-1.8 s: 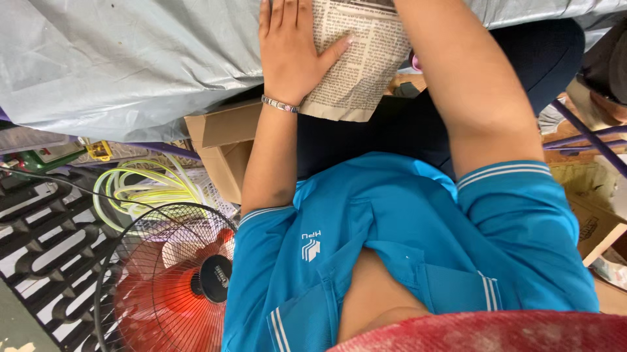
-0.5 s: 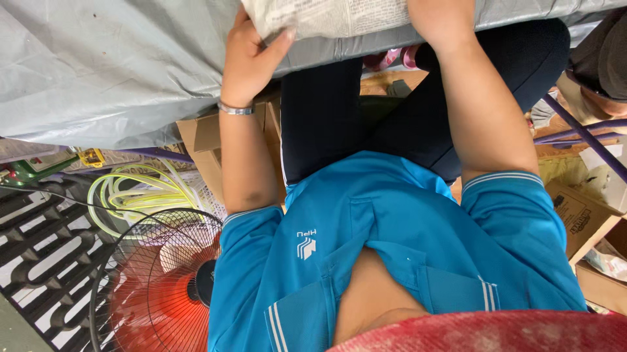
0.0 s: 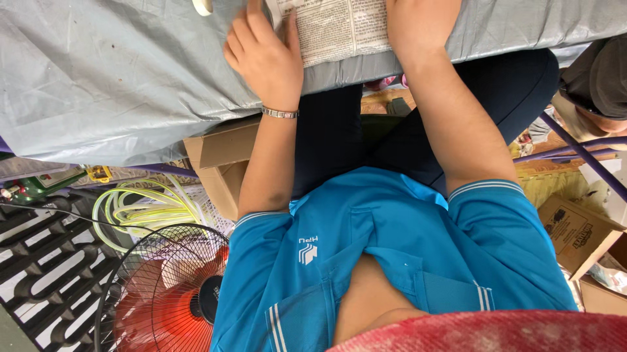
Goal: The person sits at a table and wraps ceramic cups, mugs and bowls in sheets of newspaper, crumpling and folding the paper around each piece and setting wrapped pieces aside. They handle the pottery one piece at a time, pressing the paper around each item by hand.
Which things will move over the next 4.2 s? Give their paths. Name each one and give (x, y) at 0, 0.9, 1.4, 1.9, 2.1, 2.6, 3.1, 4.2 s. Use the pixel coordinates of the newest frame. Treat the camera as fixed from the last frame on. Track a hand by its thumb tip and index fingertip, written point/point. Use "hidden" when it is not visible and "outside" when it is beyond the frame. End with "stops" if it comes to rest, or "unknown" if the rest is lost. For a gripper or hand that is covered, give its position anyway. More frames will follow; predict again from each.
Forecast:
folded newspaper sheet: (338, 24) (362, 42) (359, 47) (336, 42) (313, 50) (309, 45) (321, 41) (338, 63)
left hand: (287, 11)/(262, 6) (355, 41)/outside (356, 46)/(327, 4) (345, 55)/(337, 24) (329, 48)/(331, 18) (260, 29)/outside (327, 57)/(313, 13) (337, 119)/(339, 55)

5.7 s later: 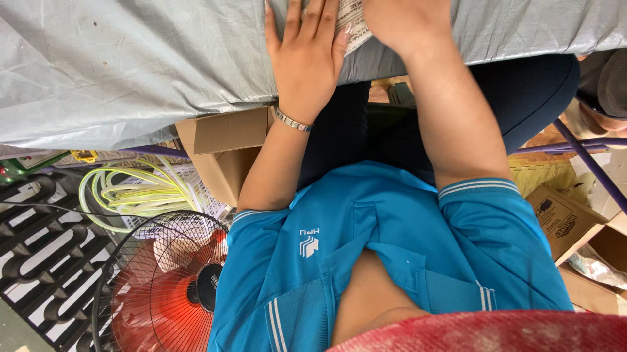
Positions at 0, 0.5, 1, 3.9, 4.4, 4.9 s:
left hand: (345, 28)/outside (340, 30)/outside (354, 51)/(334, 1) outside outside outside

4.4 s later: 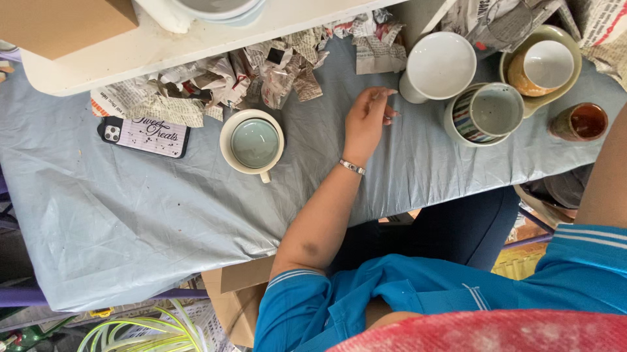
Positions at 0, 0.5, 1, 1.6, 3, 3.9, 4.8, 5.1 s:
crumpled newspaper sheet with bold headline: hidden hidden (368, 80) (361, 93) (359, 98) (350, 101) (354, 96) (351, 95)
left hand: (385, 86)/(394, 88) (363, 84)/(377, 82) (337, 79)/(341, 66) (372, 111)/(356, 93) (360, 98)/(350, 95) (368, 110)/(351, 94) (354, 98)/(339, 83) (356, 93)/(329, 82)

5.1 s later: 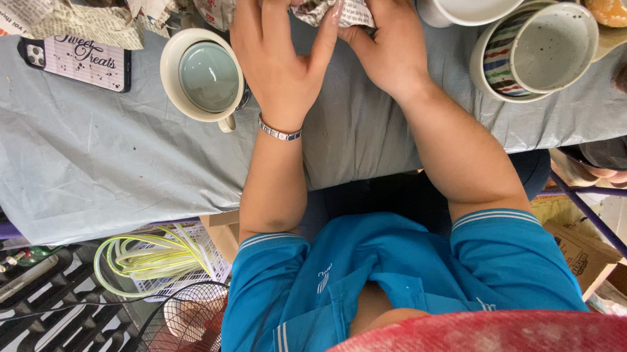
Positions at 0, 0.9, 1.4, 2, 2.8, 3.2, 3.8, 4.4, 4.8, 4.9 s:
crumpled newspaper sheet with bold headline: (335, 12) (333, 9) (338, 12) (341, 8) (335, 8) (330, 10) (327, 20) (339, 32) (320, 32) (315, 31)
left hand: (336, 11)/outside (344, 19)/(323, 26) (350, 25)/(324, 16) (353, 21)/(323, 4) (342, 21)/outside (295, 14)/outside (281, 19)/(276, 9) (281, 31)/outside (299, 15)/outside (285, 21)/outside
right hand: (344, 28)/outside (348, 35)/outside (349, 33)/outside (352, 27)/outside (342, 29)/outside (335, 35)/outside (347, 26)/outside outside (355, 26)/outside (350, 29)/outside

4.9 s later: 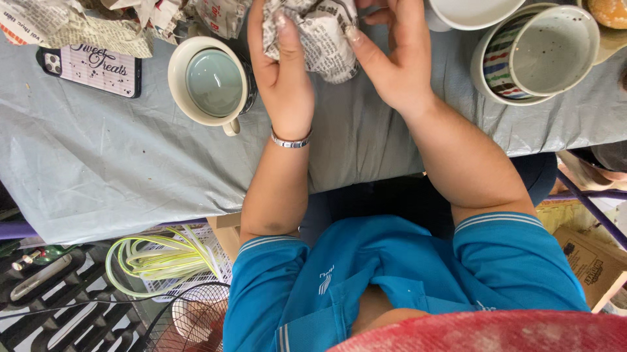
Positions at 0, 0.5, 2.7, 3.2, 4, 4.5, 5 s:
crumpled newspaper sheet with bold headline: (315, 37) (240, 36) (357, 48) (390, 51) (357, 76) (358, 81) (367, 78)
left hand: (286, 28)/(270, 0) (172, 62)/(169, 16) (278, 25)/outside (295, 40)/(295, 1) (316, 22)/(310, 19) (372, 102)/(392, 69) (388, 108)/(390, 48)
right hand: (350, 36)/outside (329, 86)/(325, 37) unknown

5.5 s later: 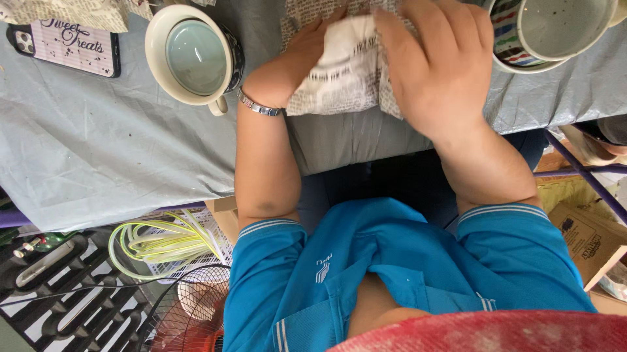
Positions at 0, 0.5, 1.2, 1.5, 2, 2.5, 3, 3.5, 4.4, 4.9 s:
crumpled newspaper sheet with bold headline: (348, 57) (362, 58) (356, 45) (356, 46) (350, 38) (369, 87) (367, 126) (361, 133) (370, 132) (378, 124)
left hand: (344, 80)/(364, 13) (358, 100)/(373, 18) (341, 46)/(335, 20) outside unknown
right hand: (387, 52)/(383, 28) (352, 187)/(336, 153) (329, 114)/(311, 57) (325, 112)/(311, 57) (329, 105)/(323, 51) (381, 130)/(399, 80) (377, 176)/(372, 155) (380, 168)/(367, 158) (411, 123)/(421, 120) (404, 128)/(411, 97)

